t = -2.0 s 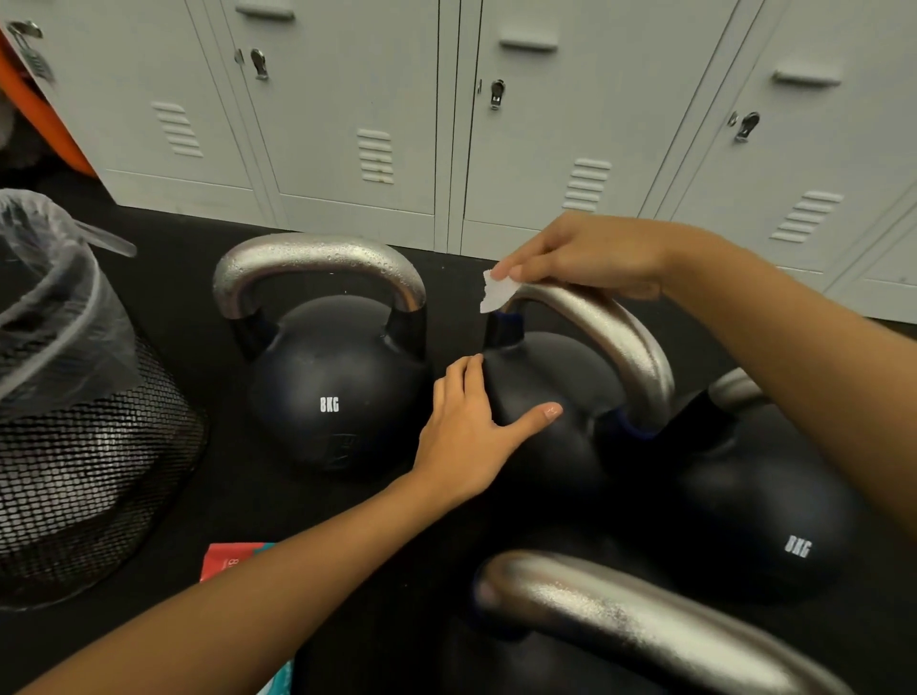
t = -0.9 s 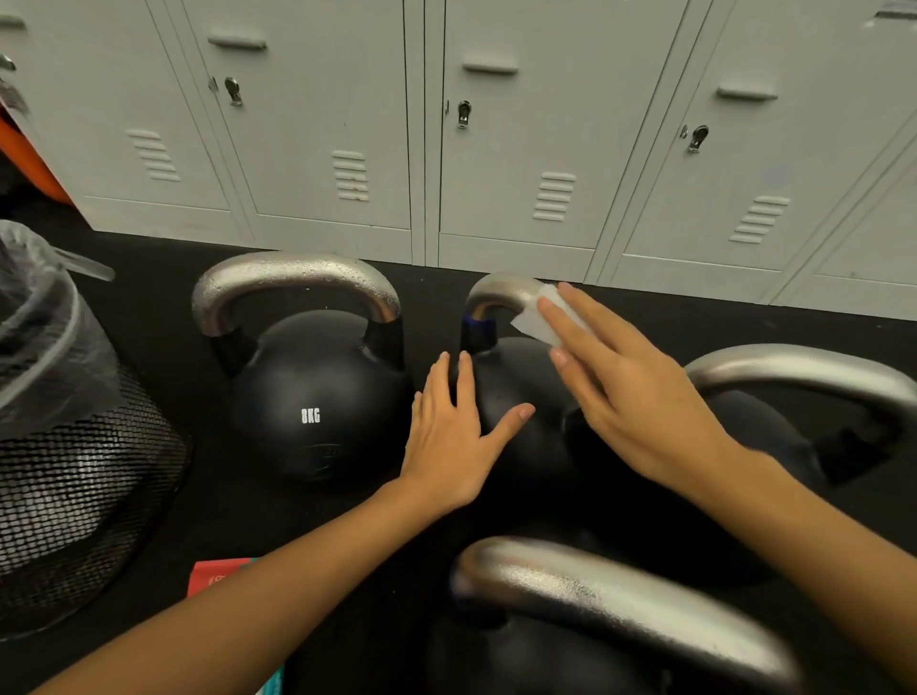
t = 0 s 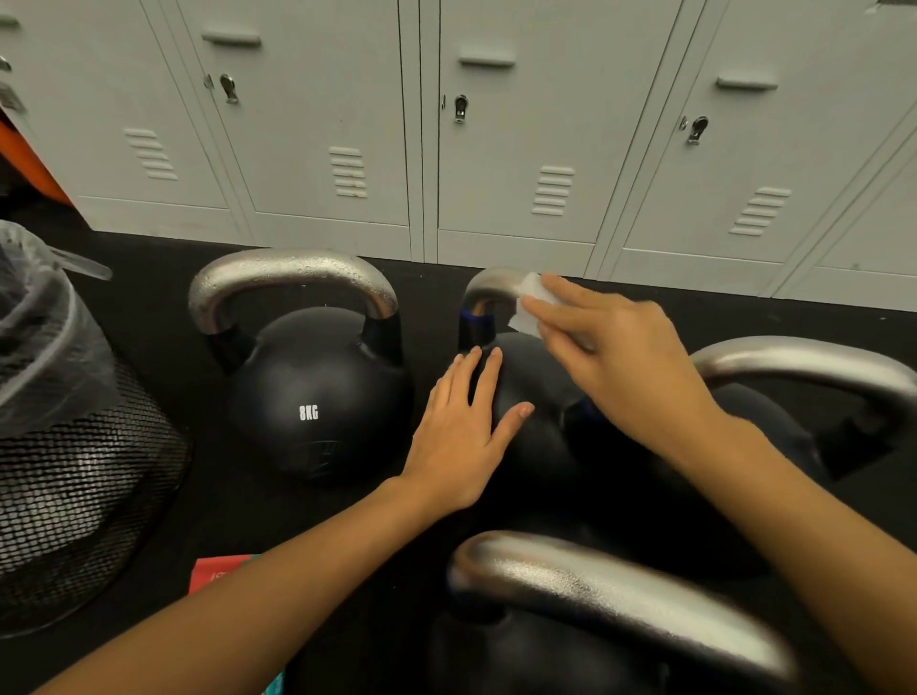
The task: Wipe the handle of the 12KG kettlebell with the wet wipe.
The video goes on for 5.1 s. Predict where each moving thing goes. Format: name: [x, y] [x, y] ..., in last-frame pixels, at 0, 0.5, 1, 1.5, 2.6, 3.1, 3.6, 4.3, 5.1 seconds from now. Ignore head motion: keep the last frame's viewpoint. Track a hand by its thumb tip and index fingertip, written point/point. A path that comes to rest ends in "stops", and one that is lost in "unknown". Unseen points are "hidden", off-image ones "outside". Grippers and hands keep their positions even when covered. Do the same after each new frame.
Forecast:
white wet wipe: [532, 305] [562, 322] [572, 322] [586, 332] [576, 401] [607, 443] [621, 427] [609, 416] [607, 350]
left hand: [524, 402]/[495, 342] [523, 403]/[495, 343] [524, 402]/[495, 342] [523, 401]/[495, 342] [523, 403]/[497, 342] [523, 404]/[496, 344] [522, 404]/[495, 345] [524, 406]/[497, 346] [598, 355]/[604, 314]
right hand: [545, 328]/[523, 300] [567, 383]/[544, 354] [560, 335]/[563, 287] [610, 300]/[581, 338] [653, 345]/[560, 396] [669, 412]/[600, 416] [649, 379]/[569, 394] [640, 385]/[591, 384] [679, 315]/[648, 299]

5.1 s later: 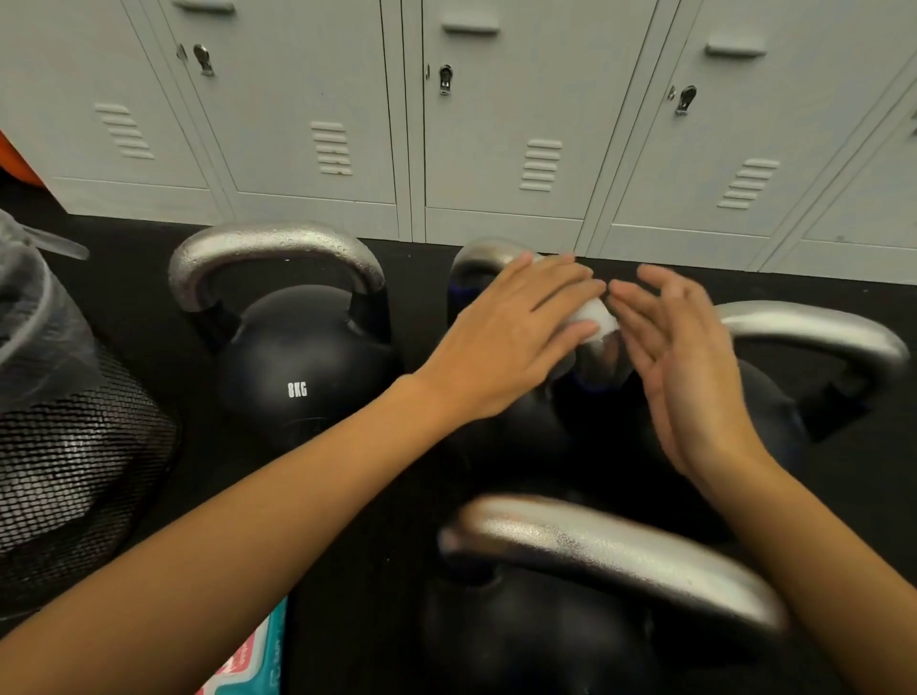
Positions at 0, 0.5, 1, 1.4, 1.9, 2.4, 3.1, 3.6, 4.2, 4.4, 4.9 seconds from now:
white wet wipe: [595, 318] [450, 286] [499, 244] [453, 303] [492, 282] [539, 252] [513, 257] [450, 280] [452, 281] [466, 254] [459, 263]
left hand: [585, 322]/[591, 282] [450, 265]/[476, 279] [490, 224]/[506, 252] [454, 281]/[474, 317] [458, 227]/[487, 251] [521, 241]/[536, 229] [490, 314]/[488, 287] [503, 373]/[454, 324] stops
right hand: [665, 281]/[634, 266] [600, 287]/[559, 321] [601, 292]/[560, 326] [599, 295]/[561, 329] [597, 294]/[562, 326] [596, 294]/[561, 328] [524, 275]/[508, 237] [438, 260]/[448, 277] [440, 263]/[447, 275] [467, 230]/[466, 256] [458, 249]/[456, 257]

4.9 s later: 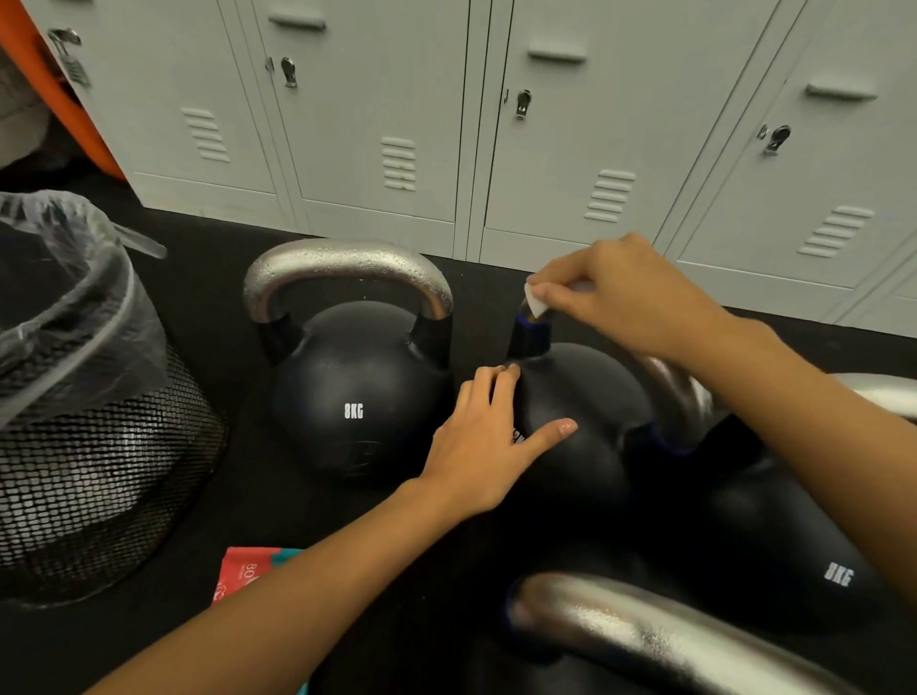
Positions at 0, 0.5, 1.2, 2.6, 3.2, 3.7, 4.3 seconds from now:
white wet wipe: [536, 298] [616, 316] [659, 353] [692, 469] [657, 412] [706, 421] [679, 379]
left hand: [569, 418]/[518, 357] [571, 418]/[518, 354] [569, 420]/[516, 355] [593, 467]/[586, 383] [596, 466]/[585, 382] [595, 467]/[586, 382] [558, 336]/[566, 296]
right hand: [538, 285]/[531, 291] [631, 330]/[615, 301] [673, 362]/[661, 321] [676, 484]/[681, 414] [733, 414]/[635, 409] [735, 380]/[647, 385] [694, 395]/[685, 331]

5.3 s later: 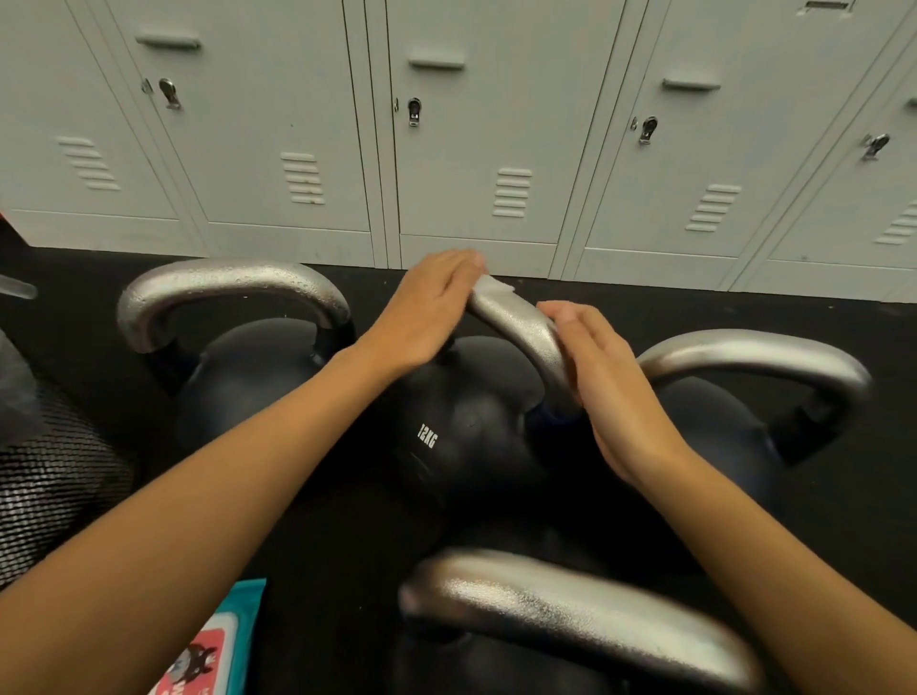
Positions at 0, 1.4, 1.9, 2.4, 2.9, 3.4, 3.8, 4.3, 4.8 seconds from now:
white wet wipe: [493, 287] [447, 285] [539, 369] [527, 422] [522, 429] [498, 442] [409, 324] [479, 287] [470, 304]
left hand: [478, 249]/[483, 285] [466, 288]/[466, 291] [553, 357]/[564, 380] [525, 439]/[537, 383] [503, 448]/[524, 399] [492, 443]/[517, 422] [390, 300]/[420, 309] [504, 295]/[455, 268] [489, 255]/[476, 213]
right hand: [564, 303]/[531, 304] [554, 312]/[516, 315] [624, 299]/[581, 308] [617, 304]/[570, 320] [604, 314]/[554, 336] [607, 308]/[573, 317] [529, 305]/[510, 298] [557, 277]/[532, 269] [502, 252]/[468, 241]

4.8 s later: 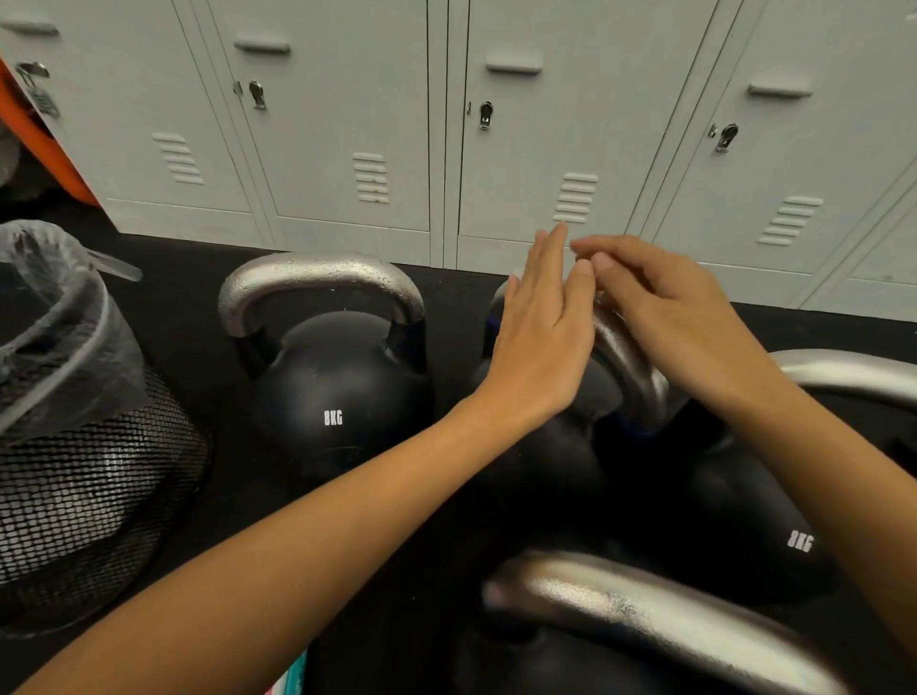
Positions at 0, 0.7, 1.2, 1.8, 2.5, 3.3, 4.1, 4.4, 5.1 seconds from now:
white wet wipe: [547, 308] [531, 327] [505, 299] [491, 326] [500, 306] [557, 301] [600, 377] [577, 346] [615, 338]
left hand: [580, 262]/[564, 219] [508, 369]/[480, 312] [511, 364]/[495, 312] [540, 429]/[486, 356] [539, 432]/[487, 356] [534, 437]/[485, 357] [531, 439]/[487, 361] [523, 434]/[491, 370] [489, 453]/[475, 411]
right hand: [594, 259]/[557, 246] [501, 257]/[517, 313] [495, 274]/[514, 300] [507, 318]/[485, 322] [495, 300]/[495, 301] [564, 322]/[563, 260] [620, 313]/[606, 381] [572, 289]/[565, 310] [627, 379]/[621, 303]

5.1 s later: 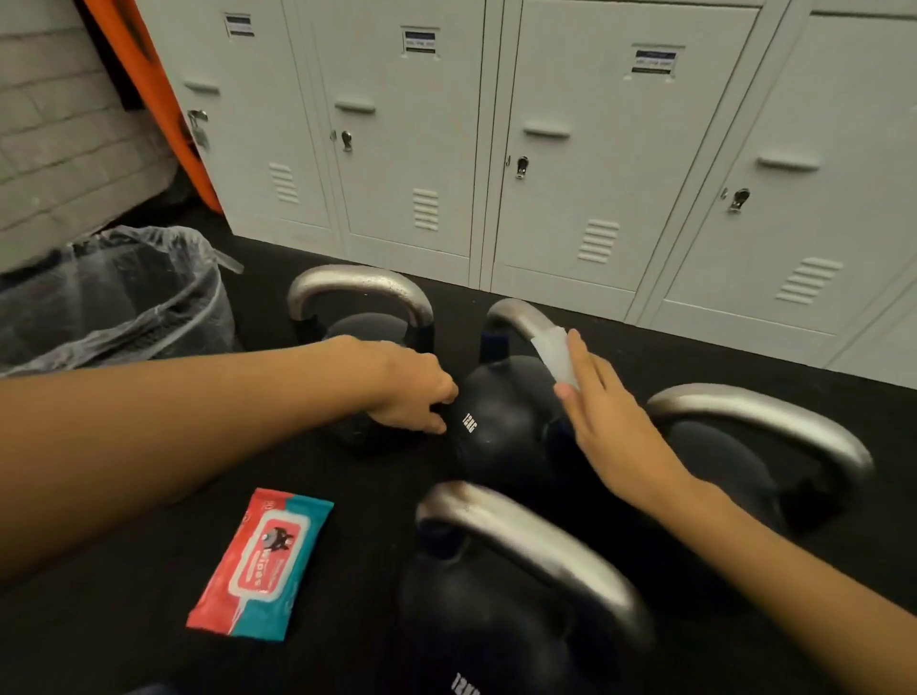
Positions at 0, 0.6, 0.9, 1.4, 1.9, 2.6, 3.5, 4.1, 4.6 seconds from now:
white wet wipe: [556, 354] [507, 303] [507, 308] [543, 351] [514, 317] [569, 344] [599, 428] [558, 394] [547, 292]
left hand: [448, 423]/[450, 396] [479, 441]/[497, 370] [479, 449]/[490, 375] [480, 452]/[489, 376] [480, 444]/[492, 373] [479, 444]/[491, 372] [479, 446]/[493, 375] [479, 448]/[493, 376] [547, 282]/[568, 314]
right hand: [558, 385]/[567, 328] [498, 303]/[512, 302] [497, 299]/[507, 308] [536, 335]/[545, 328] [526, 358]/[501, 311] [567, 366]/[561, 340] [620, 401]/[562, 410] [594, 361]/[557, 386] [543, 307]/[526, 293]

